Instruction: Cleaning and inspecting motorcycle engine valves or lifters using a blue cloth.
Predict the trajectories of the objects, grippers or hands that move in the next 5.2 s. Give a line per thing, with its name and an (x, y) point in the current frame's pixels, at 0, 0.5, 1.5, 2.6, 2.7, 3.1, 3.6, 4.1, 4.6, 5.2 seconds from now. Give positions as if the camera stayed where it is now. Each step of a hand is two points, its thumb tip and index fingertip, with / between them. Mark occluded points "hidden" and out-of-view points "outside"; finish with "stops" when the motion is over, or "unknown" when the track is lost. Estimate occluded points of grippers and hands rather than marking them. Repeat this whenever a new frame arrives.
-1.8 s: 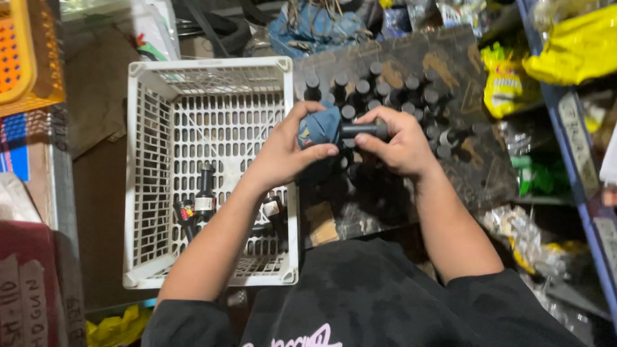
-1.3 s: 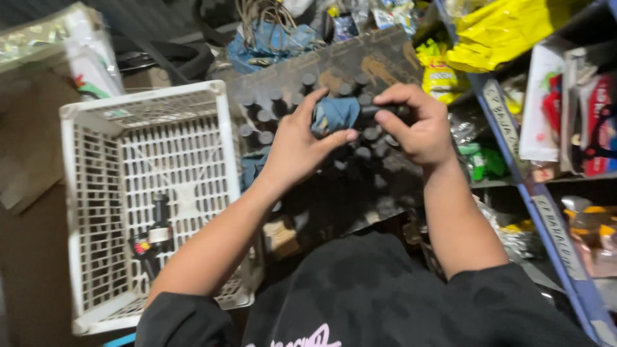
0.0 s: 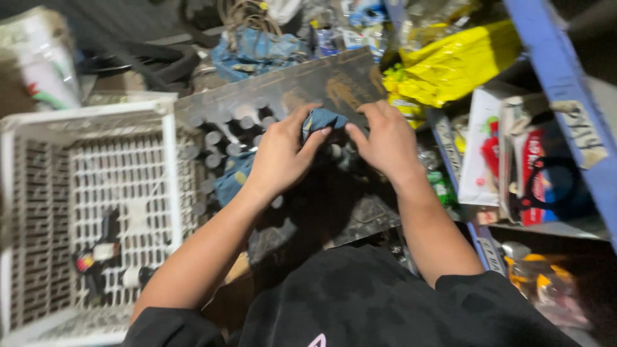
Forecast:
blue cloth: (322, 121) (115, 237) (56, 299) (80, 213) (108, 200) (161, 188) (166, 185) (176, 172) (199, 172) (186, 162)
small black bottle: (109, 241) (109, 241) hidden (146, 170) (152, 187) (183, 171) (172, 170) (191, 153) (220, 152) (204, 151)
left hand: (324, 135)/(319, 110) (77, 220)/(101, 233) outside/(29, 290) (31, 214)/(86, 200) (64, 209)/(123, 189) (171, 192)/(141, 162) (161, 189)/(171, 177) (199, 191)/(166, 154) (208, 187)/(199, 159) (175, 161)/(177, 147)
right hand: (351, 131)/(360, 115) (150, 197)/(144, 188) (121, 235)/(114, 227) (165, 185)/(158, 154) (170, 198)/(150, 169) (193, 179)/(167, 168) (173, 174)/(159, 161) (200, 146)/(199, 131) (229, 117)/(234, 136) (217, 139)/(226, 151)

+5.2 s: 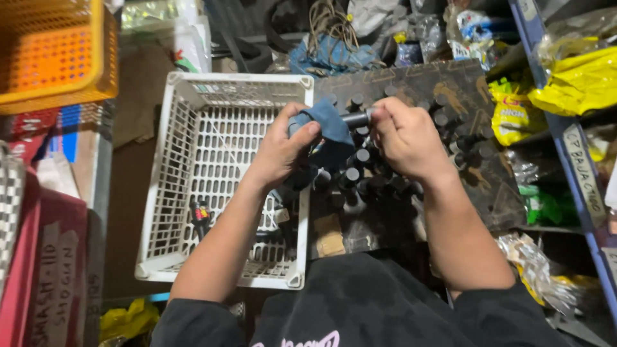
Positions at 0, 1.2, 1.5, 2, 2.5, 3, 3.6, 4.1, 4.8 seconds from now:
blue cloth: (326, 130) (329, 131) (333, 127) (342, 121) (343, 126) (336, 128) (351, 128) (350, 124) (339, 127)
small black bottle: (353, 120) (358, 120) (362, 119) (378, 124) (373, 118) (368, 129) (386, 118) (385, 120) (374, 124)
left hand: (323, 125)/(317, 116) (309, 107)/(317, 117) (323, 111)/(320, 116) (325, 107)/(326, 117) (329, 114)/(326, 117) (325, 113)/(321, 118) (337, 105)/(337, 115) (331, 107)/(332, 117) (325, 105)/(323, 115)
right hand: (375, 110)/(369, 125) (362, 125)/(366, 106) (365, 132)/(371, 114) (377, 133)/(386, 109) (388, 105)/(386, 134) (378, 120)/(381, 148) (391, 124)/(394, 114) (391, 127)/(396, 127) (374, 129)/(387, 113)

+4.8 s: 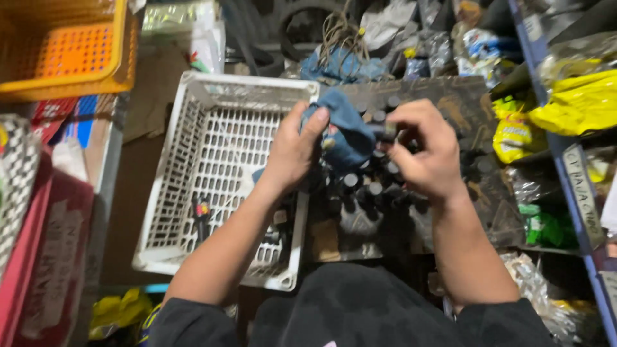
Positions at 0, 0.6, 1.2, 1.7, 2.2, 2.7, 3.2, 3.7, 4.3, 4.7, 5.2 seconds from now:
blue cloth: (342, 132) (362, 138) (341, 141) (391, 122) (392, 98) (375, 113) (239, 180) (205, 222) (219, 220) (197, 221) (271, 143)
small black bottle: (376, 131) (399, 134) (371, 133) (427, 118) (420, 103) hidden hidden hidden hidden hidden hidden
small black bottle: (202, 216) (202, 216) (202, 216) (202, 216) (202, 216) (202, 216) (202, 216) hidden hidden hidden (300, 133)
left hand: (330, 110)/(328, 120) (361, 115)/(342, 115) (326, 116)/(323, 122) (381, 106)/(372, 98) (398, 97)/(388, 93) (378, 106)/(370, 101) (228, 163)/(229, 155) (172, 195)/(174, 193) (186, 199)/(183, 197) (161, 196)/(167, 188) (285, 162)/(260, 110)
right hand: (376, 136)/(389, 121) (403, 141)/(406, 132) (376, 131)/(374, 140) (433, 129)/(445, 111) (413, 112)/(421, 93) (396, 114)/(399, 94) (248, 145)/(243, 129) (219, 199)/(219, 193) (222, 196)/(221, 192) (215, 177)/(208, 166) (304, 144)/(302, 127)

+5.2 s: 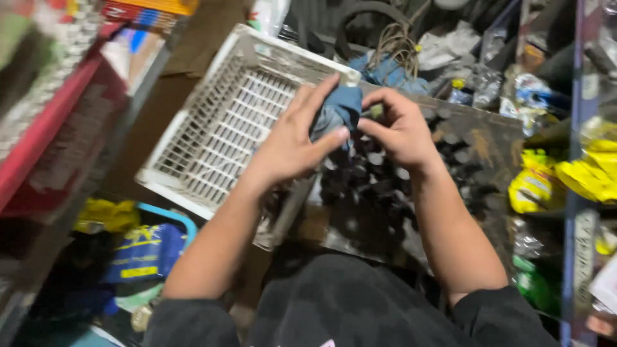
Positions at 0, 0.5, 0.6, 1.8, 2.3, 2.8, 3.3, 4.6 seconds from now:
blue cloth: (337, 114) (407, 114) (405, 114) (385, 127) (381, 125) (378, 127) (385, 125) (396, 121)
small black bottle: (368, 112) (449, 102) (449, 103) (431, 109) (425, 114) (423, 118) (433, 113) (439, 112)
left hand: (345, 136)/(338, 79) (393, 136)/(409, 94) (394, 125)/(405, 92) (390, 103)/(395, 104) (384, 92)/(383, 96) (382, 93)/(381, 106) (389, 94)/(387, 107) (402, 92)/(392, 99)
right hand: (358, 125)/(362, 107) (437, 107)/(444, 95) (436, 110)/(444, 99) (454, 116)/(456, 104) (444, 120)/(436, 124) (423, 132)/(440, 115) (438, 125)/(453, 106) (454, 119)/(449, 114)

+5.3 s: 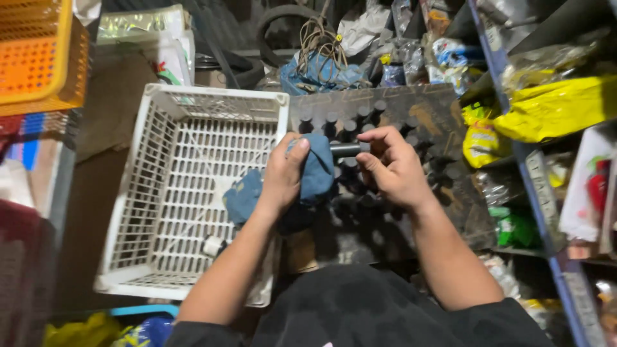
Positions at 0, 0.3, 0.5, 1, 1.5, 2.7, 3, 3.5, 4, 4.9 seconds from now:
blue cloth: (314, 169) (315, 167) (318, 168) (342, 165) (336, 167) (427, 119) (400, 122) (252, 181) (222, 236) (304, 171)
small black bottle: (345, 149) (346, 149) (347, 153) (374, 157) (369, 159) (432, 110) hidden hidden hidden hidden
left hand: (307, 140)/(311, 141) (312, 144)/(320, 146) (311, 143)/(315, 146) (330, 140)/(331, 145) (328, 144)/(326, 144) (432, 115)/(418, 113) (398, 120)/(391, 110) (238, 163)/(233, 148) (206, 228)/(200, 217) (282, 177)/(289, 147)
right hand: (360, 151)/(361, 133) (354, 158)/(361, 137) (367, 149)/(364, 164) (395, 149)/(391, 165) (399, 148)/(384, 173) (431, 116)/(438, 106) (423, 115)/(434, 99) (251, 150)/(247, 134) (197, 202)/(198, 184) (365, 146)/(352, 117)

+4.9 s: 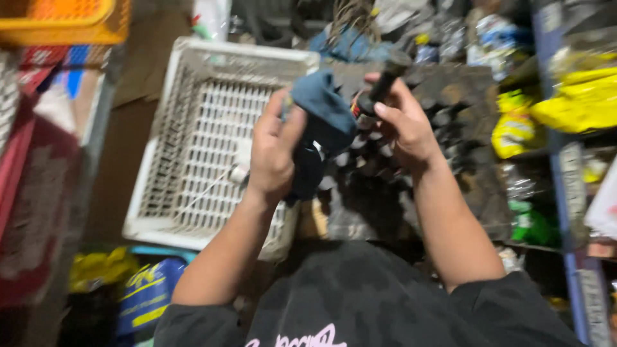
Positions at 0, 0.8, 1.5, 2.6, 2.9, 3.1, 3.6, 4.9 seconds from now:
blue cloth: (320, 111) (382, 116) (343, 111) (342, 116) (342, 115) (344, 115) (347, 119) (382, 108)
small black bottle: (378, 92) (406, 99) (376, 101) (372, 109) (378, 106) (378, 106) (385, 105) (421, 102)
left hand: (299, 112)/(309, 87) (413, 130)/(365, 84) (355, 134)/(352, 93) (356, 141)/(352, 104) (351, 141)/(350, 108) (363, 146)/(355, 104) (375, 147)/(365, 109) (411, 137)/(402, 89)
right hand: (381, 108)/(372, 79) (394, 121)/(389, 98) (365, 115)/(374, 86) (402, 101)/(402, 101) (404, 105)/(406, 88) (409, 115)/(412, 88) (414, 105)/(410, 81) (452, 98)/(447, 100)

